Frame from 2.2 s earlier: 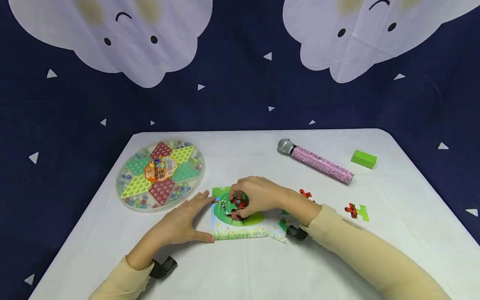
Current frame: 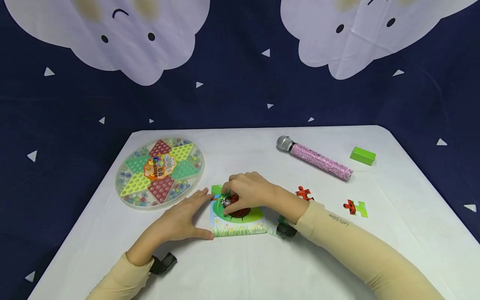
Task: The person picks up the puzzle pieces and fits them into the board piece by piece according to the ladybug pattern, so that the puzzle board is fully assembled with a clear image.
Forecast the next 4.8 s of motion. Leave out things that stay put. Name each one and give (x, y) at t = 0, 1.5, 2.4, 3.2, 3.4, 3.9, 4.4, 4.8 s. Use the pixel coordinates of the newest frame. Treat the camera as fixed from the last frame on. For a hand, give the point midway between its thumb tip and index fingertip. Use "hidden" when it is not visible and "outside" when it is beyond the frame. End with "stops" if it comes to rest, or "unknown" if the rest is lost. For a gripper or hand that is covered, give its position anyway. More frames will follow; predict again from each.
right hand: (224, 205) (292, 184) (307, 200) (308, 199) (308, 199) (307, 200) (305, 198) (298, 195)

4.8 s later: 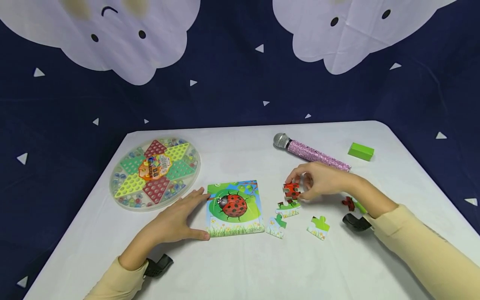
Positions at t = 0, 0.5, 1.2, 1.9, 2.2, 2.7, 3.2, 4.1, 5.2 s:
red spotted puzzle piece: (292, 191) (274, 191) (257, 194) (244, 201) (238, 203) stops
right hand: (295, 193) (278, 194) (260, 197) (248, 203) (243, 206) (237, 209) stops

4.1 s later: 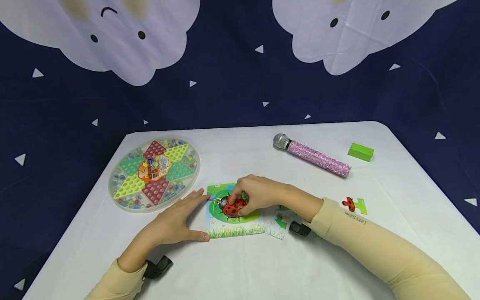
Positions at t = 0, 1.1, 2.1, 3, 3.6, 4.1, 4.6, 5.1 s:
right hand: (235, 211) (236, 211) (272, 196) (326, 195) (356, 205) (360, 208) stops

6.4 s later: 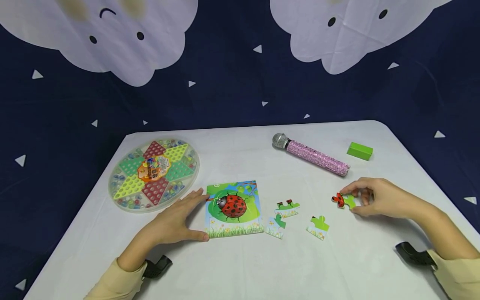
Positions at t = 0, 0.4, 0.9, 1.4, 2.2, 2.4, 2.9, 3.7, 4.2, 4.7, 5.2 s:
red and green puzzle piece: (344, 201) (333, 196) (313, 191) (297, 188) (275, 192) (268, 195) (254, 202) (249, 203) stops
right hand: (349, 204) (337, 199) (318, 195) (303, 192) (280, 196) (274, 198) (259, 205) (251, 208) stops

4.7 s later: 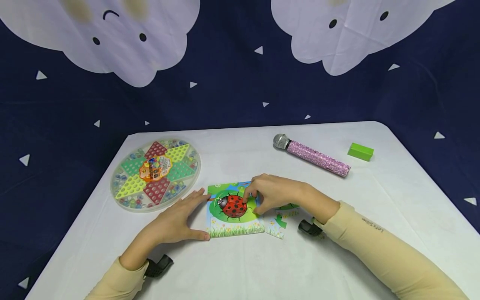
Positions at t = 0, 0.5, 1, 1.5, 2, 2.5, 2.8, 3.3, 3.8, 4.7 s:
right hand: (251, 208) (250, 206) (251, 209) (251, 209) (263, 207) (274, 216) (276, 221) (276, 226) (276, 229) (279, 230)

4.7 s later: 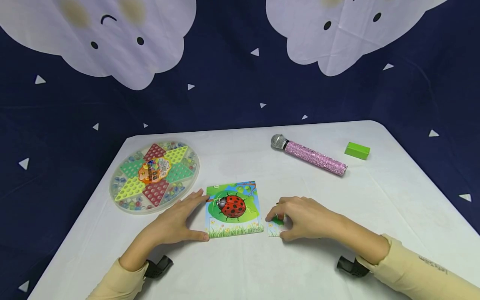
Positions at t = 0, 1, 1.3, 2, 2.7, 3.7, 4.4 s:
pale blue and green corner puzzle piece: (275, 227) (275, 227) (273, 227) (269, 225) (253, 219) (219, 222) (217, 225)
right hand: (277, 229) (279, 230) (277, 229) (273, 226) (256, 220) (229, 222) (221, 225)

